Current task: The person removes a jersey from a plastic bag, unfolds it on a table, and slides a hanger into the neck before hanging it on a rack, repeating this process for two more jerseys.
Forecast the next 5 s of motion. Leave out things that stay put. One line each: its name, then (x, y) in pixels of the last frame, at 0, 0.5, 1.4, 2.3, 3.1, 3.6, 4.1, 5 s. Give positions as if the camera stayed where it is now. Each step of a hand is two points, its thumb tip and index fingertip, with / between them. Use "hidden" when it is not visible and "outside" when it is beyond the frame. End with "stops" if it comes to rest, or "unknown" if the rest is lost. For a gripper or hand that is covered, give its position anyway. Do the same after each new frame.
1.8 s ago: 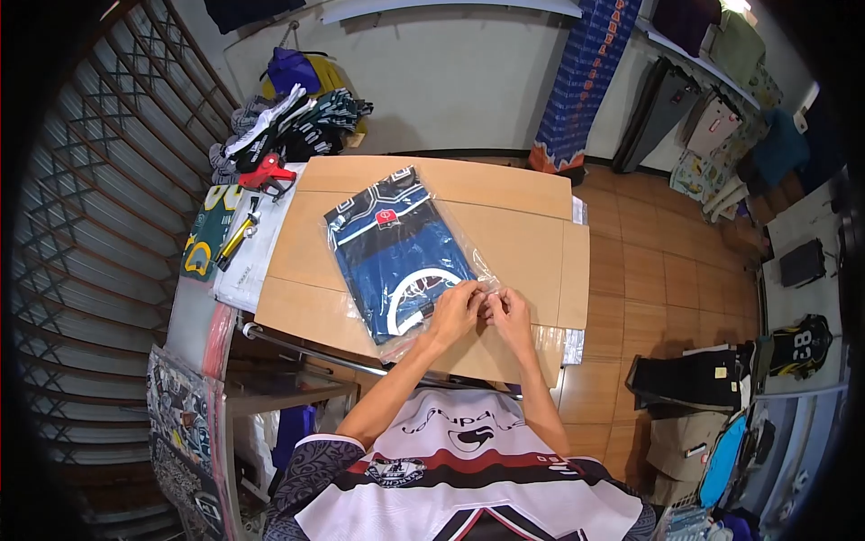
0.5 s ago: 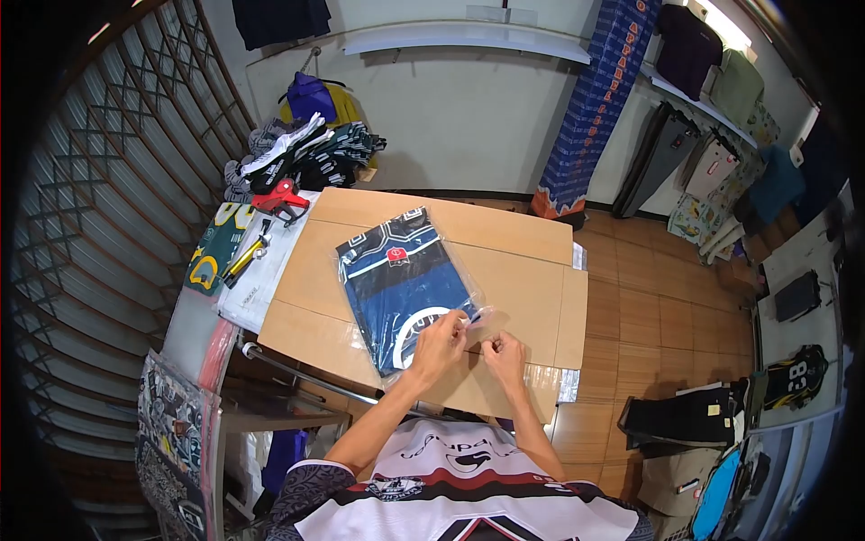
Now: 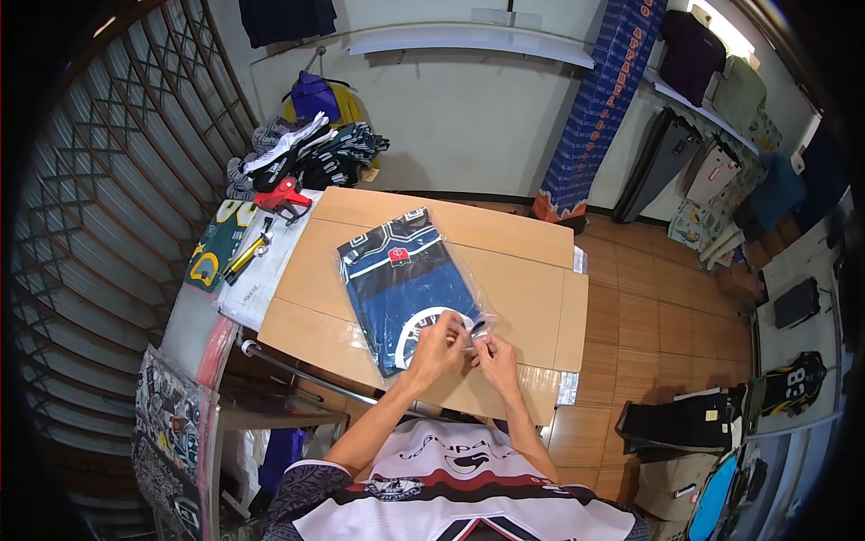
blue and black number 99 jersey: (406, 288) (411, 289) (414, 285) (428, 296) (428, 300) (458, 320) (457, 317) (460, 307)
clear plastic bag: (409, 293) (419, 295) (421, 292) (431, 307) (433, 302) (440, 307) (426, 297) (136, 318)
left hand: (464, 334)/(459, 320) (456, 357)/(453, 343) (428, 366)/(423, 350) (389, 290)/(376, 274) (365, 251)/(363, 257) (362, 248)/(360, 256) (350, 225)/(349, 230) (116, 280)/(113, 273)
right hand: (477, 340)/(474, 346) (468, 344)/(470, 351) (462, 349)/(463, 356) (459, 348)/(472, 326) (445, 341)/(464, 307) (485, 373)/(506, 342) (469, 351)/(497, 321) (293, 291)/(321, 230)

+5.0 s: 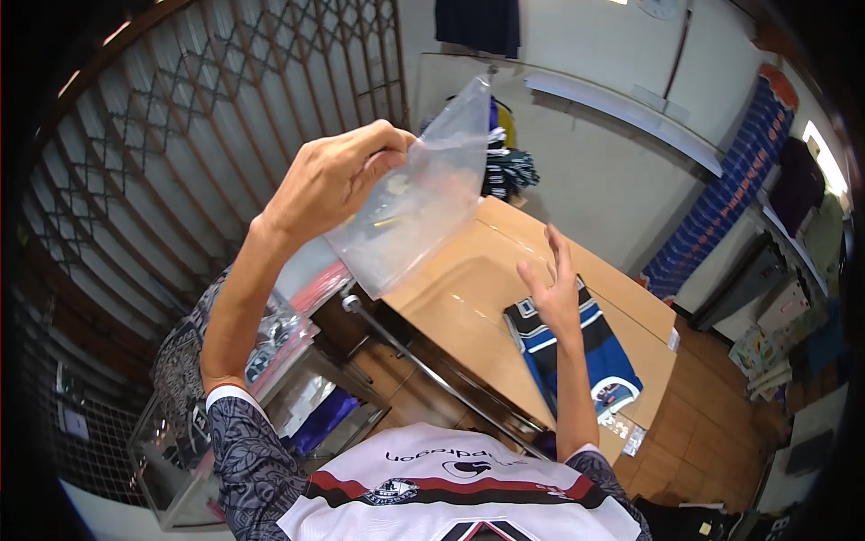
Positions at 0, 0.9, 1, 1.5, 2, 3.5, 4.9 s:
clear plastic bag: (412, 203) (302, 251) (302, 240) (307, 249) (302, 276) (298, 265) (298, 265)
left hand: (388, 155)/(392, 147) (225, 222)/(220, 217) (229, 215)/(224, 212) (243, 225)/(244, 226) (250, 250)/(249, 255) (321, 303)/(318, 271) (622, 385)/(599, 359)
right hand: (517, 265)/(550, 228) (335, 142)/(332, 144) (325, 136)/(325, 138) (308, 169)/(309, 165) (293, 268)/(293, 256) (356, 341)/(360, 331) outside

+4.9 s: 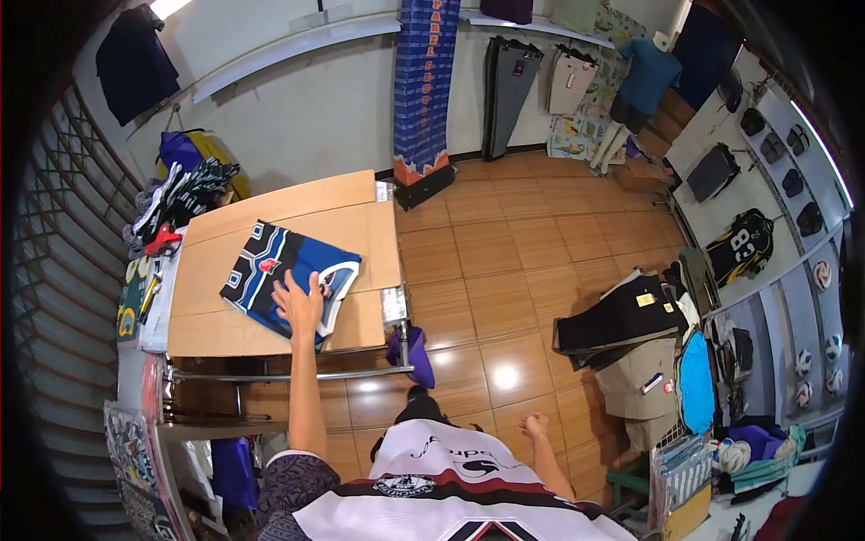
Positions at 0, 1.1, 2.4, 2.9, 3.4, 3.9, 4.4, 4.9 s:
blue and black number 99 jersey: (289, 280) (288, 265) (285, 250) (305, 238) (322, 249) (326, 256) (343, 221) (484, 146)
left hand: (316, 275)/(286, 272) (334, 262)/(292, 265) (332, 254)/(324, 270) (291, 283)/(284, 289) (278, 281)/(262, 284) (268, 286)/(259, 288) (366, 262)/(361, 263) (501, 169)/(503, 183)
right hand: (527, 417)/(524, 413) (383, 181)/(380, 179) (281, 226)/(272, 224) (330, 211)/(332, 206) (315, 215)/(310, 211) (281, 224)/(272, 220) (375, 178)/(370, 174) (476, 94)/(472, 86)

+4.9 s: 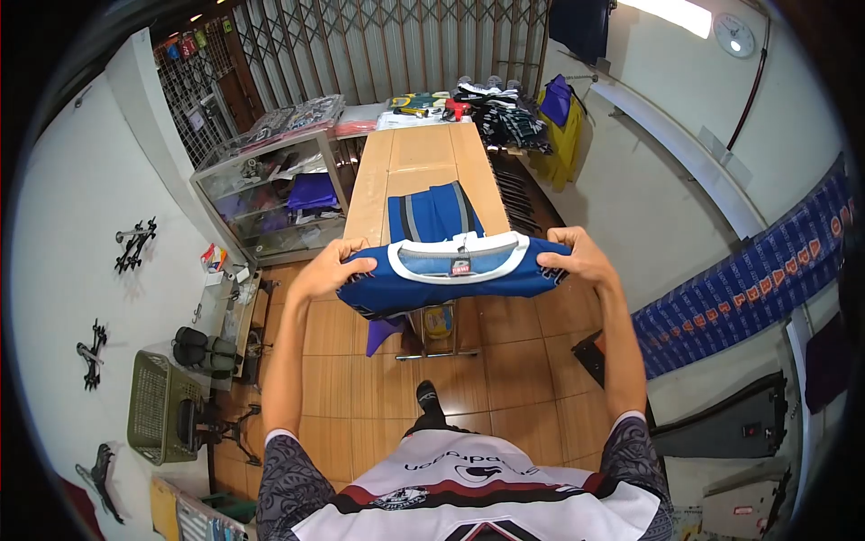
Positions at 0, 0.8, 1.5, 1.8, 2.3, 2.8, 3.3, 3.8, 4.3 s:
blue and black number 99 jersey: (450, 277) (445, 312) (446, 325) (436, 294) (422, 220) (427, 242) (423, 231) (423, 223) (423, 223)
left hand: (376, 263)/(366, 269) (276, 263)/(271, 257) (269, 227)/(259, 236) (287, 216)/(279, 221) (333, 158)/(327, 162) (395, 210)/(380, 197) (390, 190)/(377, 180) (394, 230)/(377, 219) (526, 213)/(527, 207)
right hand: (537, 259)/(563, 259) (593, 238)/(600, 240) (595, 194)/(622, 210) (559, 181)/(588, 194) (495, 141)/(517, 148) (449, 201)/(468, 185) (444, 181)/(462, 168) (504, 222)/(521, 220) (547, 273)/(544, 279)

